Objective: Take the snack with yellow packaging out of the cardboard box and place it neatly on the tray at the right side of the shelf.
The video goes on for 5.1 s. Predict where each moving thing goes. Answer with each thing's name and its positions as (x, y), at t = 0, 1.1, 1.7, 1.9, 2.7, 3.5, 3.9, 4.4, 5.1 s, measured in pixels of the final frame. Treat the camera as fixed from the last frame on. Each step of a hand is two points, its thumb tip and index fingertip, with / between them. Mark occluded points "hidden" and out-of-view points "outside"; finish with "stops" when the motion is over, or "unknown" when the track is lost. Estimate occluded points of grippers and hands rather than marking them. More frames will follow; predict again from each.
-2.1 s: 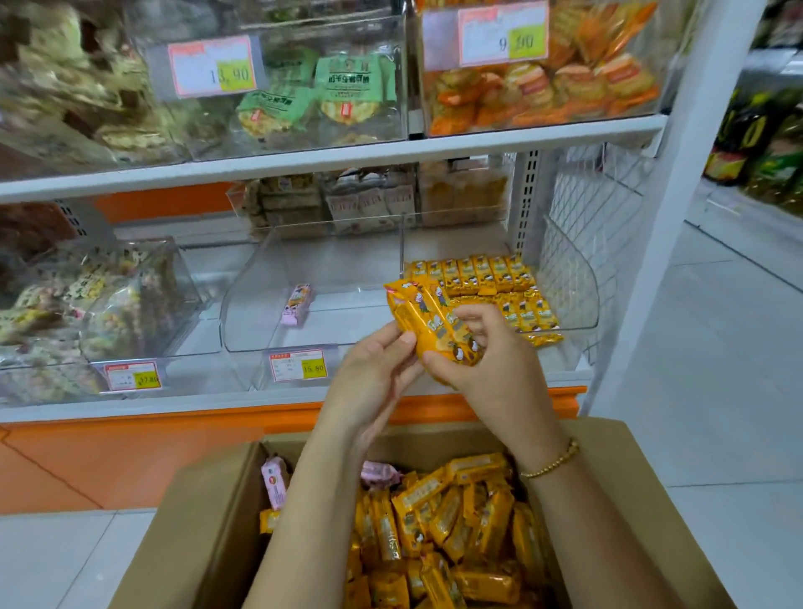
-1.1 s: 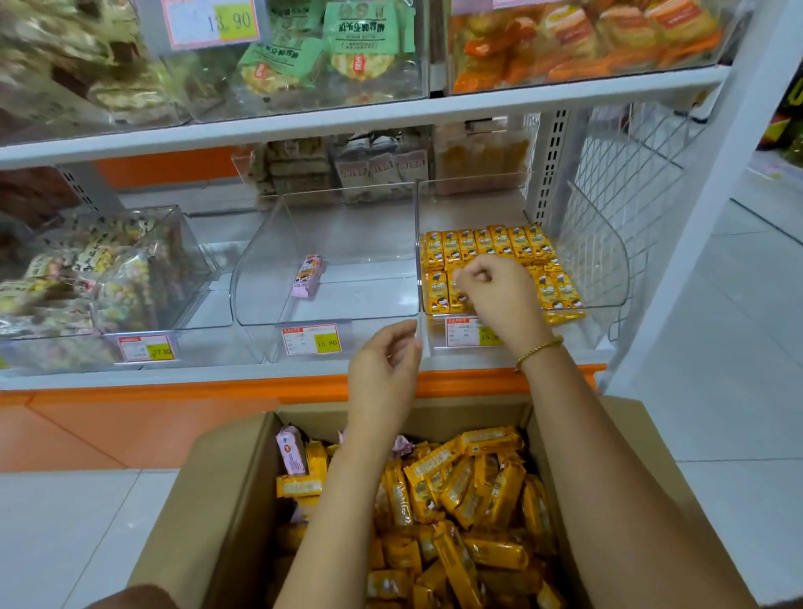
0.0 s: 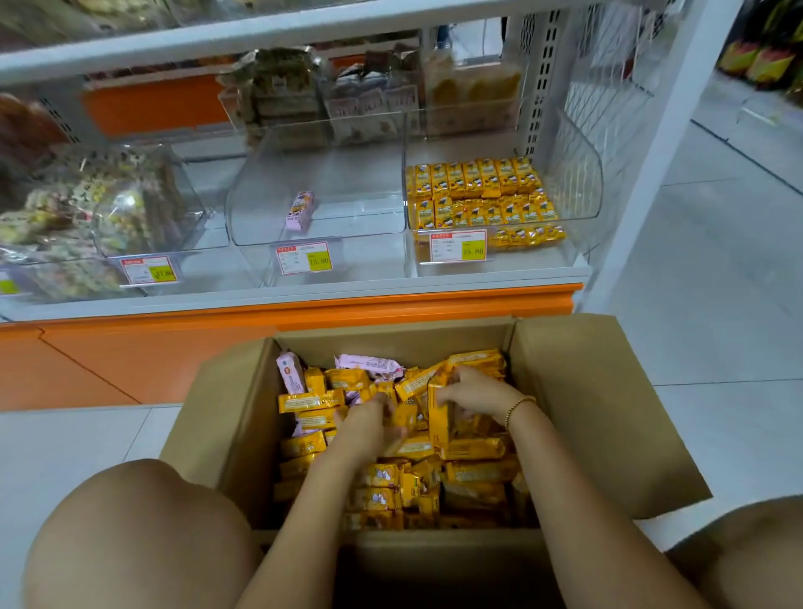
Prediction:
yellow snack packet: (380, 399) (470, 271) (480, 232) (481, 218) (472, 164) (483, 201) (526, 164) (520, 174) (522, 175)
yellow snack packet: (439, 408) (505, 240) (524, 209) (524, 208) (553, 185) (568, 160) (555, 158) (539, 156) (541, 180)
left hand: (403, 425)/(395, 412) (473, 235)/(491, 233) (467, 228)/(482, 219) (496, 207)/(499, 202) (478, 173)/(464, 144) (489, 192)/(473, 202) (531, 172)/(540, 149) (530, 179)/(533, 163) (547, 194)/(531, 157)
right hand: (430, 402)/(441, 394) (492, 240)/(490, 227) (517, 213)/(502, 206) (519, 211)/(501, 202) (537, 194)/(534, 186) (566, 154)/(578, 151) (564, 163)/(575, 142) (554, 167)/(544, 176) (584, 171)/(574, 163)

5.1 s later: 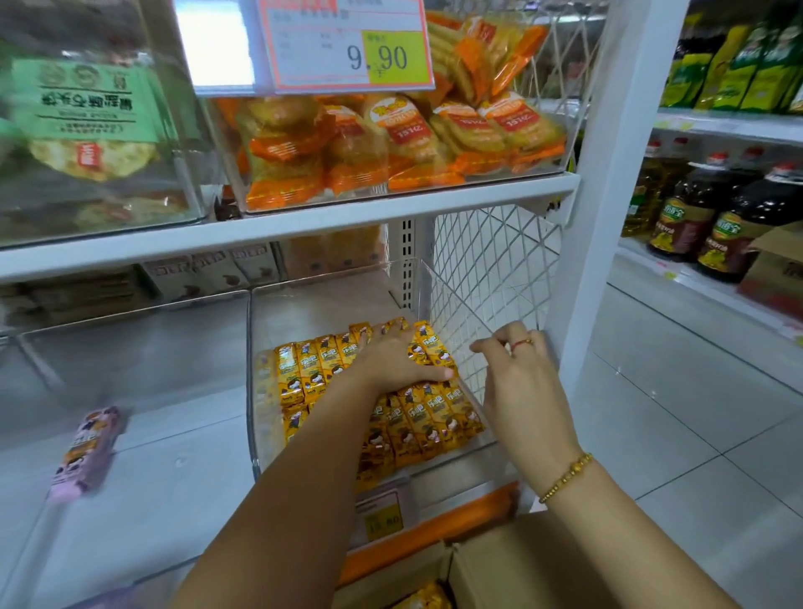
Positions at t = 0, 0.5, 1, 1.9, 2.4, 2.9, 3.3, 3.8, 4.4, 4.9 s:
yellow snack packet: (434, 348) (425, 334) stops
pair of yellow snack packets: hidden hidden hidden outside outside outside outside outside (396, 419) (365, 422)
left hand: (447, 371)/(416, 320) (433, 354)/(407, 333) (382, 458)/(379, 392) outside outside outside outside outside outside/(222, 543) outside/(220, 537)
right hand: (496, 370)/(477, 353) (492, 363)/(471, 356) (497, 382)/(470, 367) outside outside outside outside outside (400, 426)/(424, 407) (399, 450)/(399, 417)

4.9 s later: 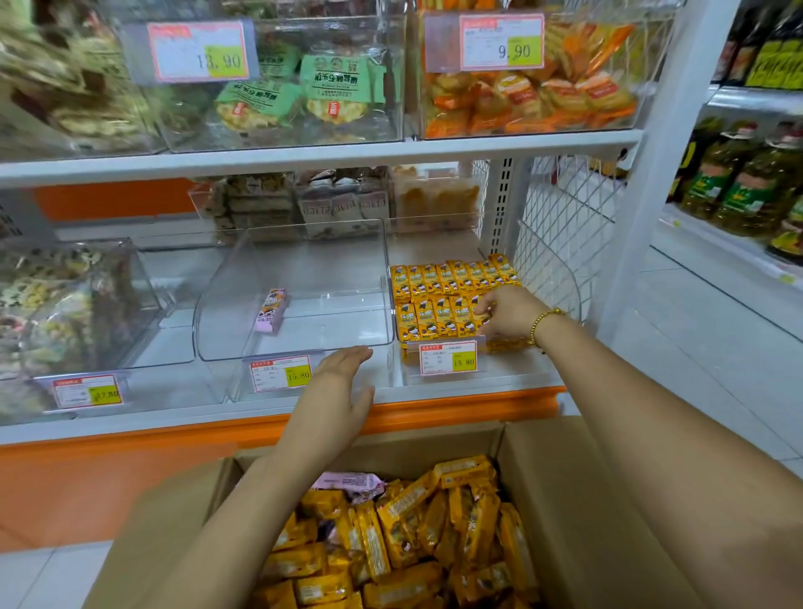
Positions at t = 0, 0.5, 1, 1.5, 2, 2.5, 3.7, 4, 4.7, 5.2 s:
pair of yellow snack packets: hidden outside outside outside (344, 599) (362, 406) (491, 312) stops
left hand: (371, 377)/(371, 336) (333, 495)/(321, 486) outside/(195, 568) outside/(248, 580) (317, 598)/(315, 582) (366, 430)/(373, 420) (382, 373)/(379, 326) (392, 385)/(384, 330) (291, 599)/(301, 566) (289, 594)/(284, 598)
right hand: (477, 335)/(479, 317) (396, 493)/(412, 486) outside/(352, 542) outside outside/(326, 547) (395, 414)/(382, 399) (500, 314)/(519, 301) (513, 300)/(507, 299) (360, 594)/(361, 538) (325, 600)/(327, 562)

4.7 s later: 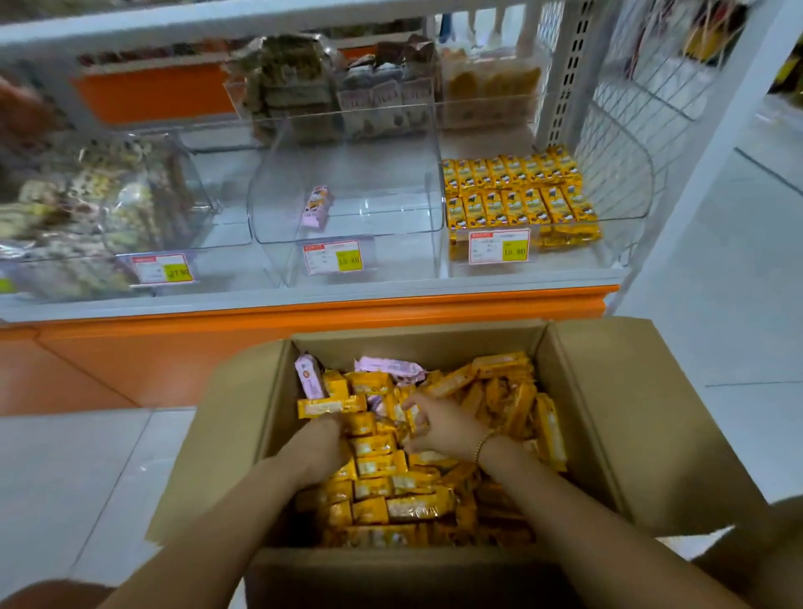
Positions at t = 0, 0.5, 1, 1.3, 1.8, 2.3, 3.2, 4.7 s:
yellow snack packet: hidden (373, 439) (394, 360) (426, 290) (512, 220) (665, 174) (530, 183) (593, 186)
yellow snack packet: hidden (373, 462) (392, 388) (411, 315) (493, 247) (634, 185) (515, 204) (571, 203)
left hand: (347, 450)/(353, 428) (345, 447)/(340, 450) (378, 355)/(396, 371) (403, 325)/(410, 305) (472, 232)/(485, 227) (555, 177)/(561, 172) (497, 177)/(505, 179) (583, 223)/(588, 185)
right hand: (404, 451)/(405, 412) (375, 454)/(375, 427) (411, 384)/(404, 350) (425, 345)/(439, 295) (510, 280)/(531, 234) (634, 221)/(668, 187) (526, 198)/(551, 199) (622, 197)/(611, 192)

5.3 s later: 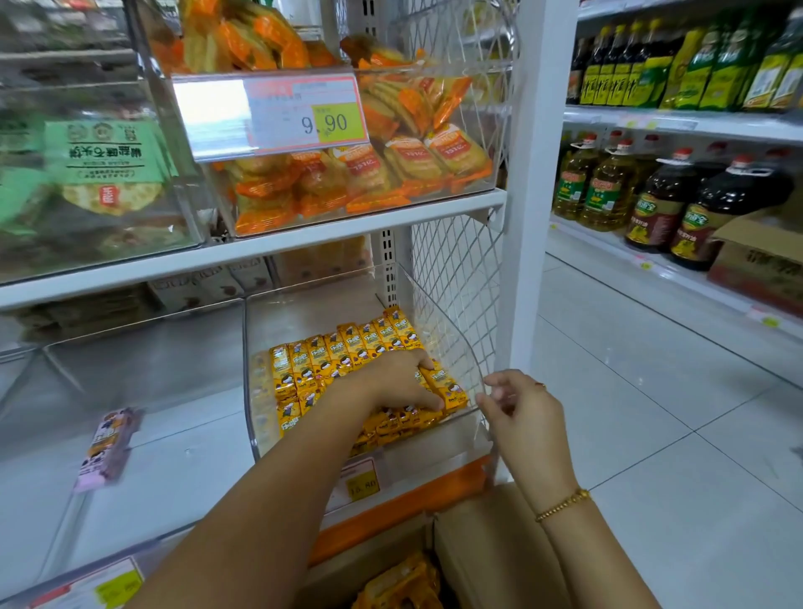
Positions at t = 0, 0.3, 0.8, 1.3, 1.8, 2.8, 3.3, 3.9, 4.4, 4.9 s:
yellow snack packet: hidden hidden hidden (420, 383) (352, 404) (279, 365) stops
left hand: (443, 402)/(435, 362) (450, 410)/(436, 364) (452, 401)/(426, 351) (417, 417)/(416, 356) (299, 396)/(300, 372) (264, 417)/(260, 381) (263, 416)/(257, 383) (261, 417)/(254, 386) (260, 417)/(255, 385) outside
right hand: (482, 397)/(481, 384) (472, 388)/(473, 384) (473, 380)/(473, 382) (477, 382)/(476, 380) (411, 394)/(405, 371) (299, 385)/(294, 366) (308, 464)/(311, 409) (369, 446)/(319, 392) (344, 424)/(339, 398) outside

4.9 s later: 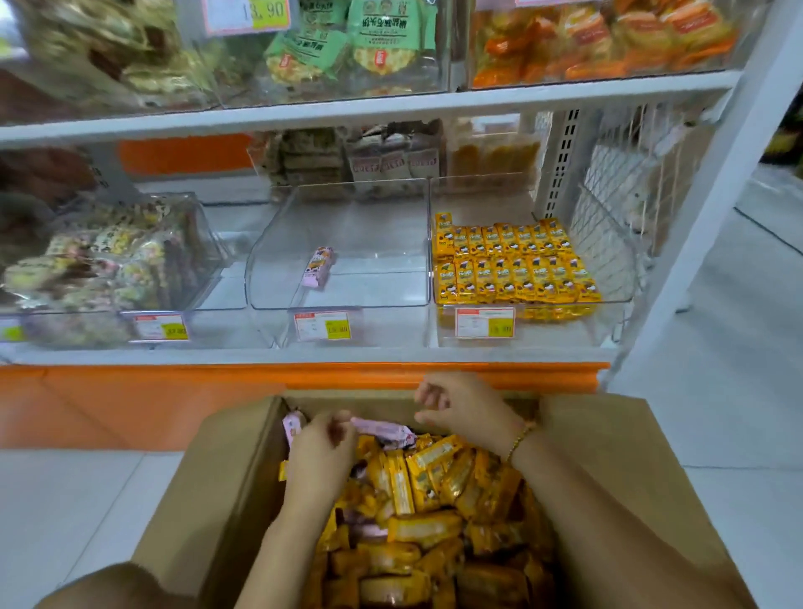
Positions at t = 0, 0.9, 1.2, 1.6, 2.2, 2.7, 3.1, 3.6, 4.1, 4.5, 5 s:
yellow snack packet: hidden (371, 471) (393, 463) (396, 381) (398, 330) (483, 232) (484, 228) (485, 216) (485, 216) (489, 214) (500, 218)
yellow snack packet: hidden (325, 500) (328, 493) (403, 408) (415, 352) (482, 268) (502, 255) (509, 234) (468, 233) stops
left hand: (352, 424)/(353, 417) (330, 523)/(325, 523) (362, 486)/(356, 533) (378, 402)/(390, 410) (381, 354)/(384, 342) (444, 266)/(434, 263) (445, 268)/(442, 262) (430, 260)/(429, 246) stops
right hand: (419, 417)/(417, 404) (363, 480)/(377, 457) (390, 467)/(392, 441) (413, 412)/(405, 372) (424, 363)/(413, 298) (488, 268)/(501, 244) (512, 266)/(525, 258) (518, 244)/(525, 247) (477, 246)/(481, 245) (501, 237)/(511, 222) (535, 227)/(530, 243)

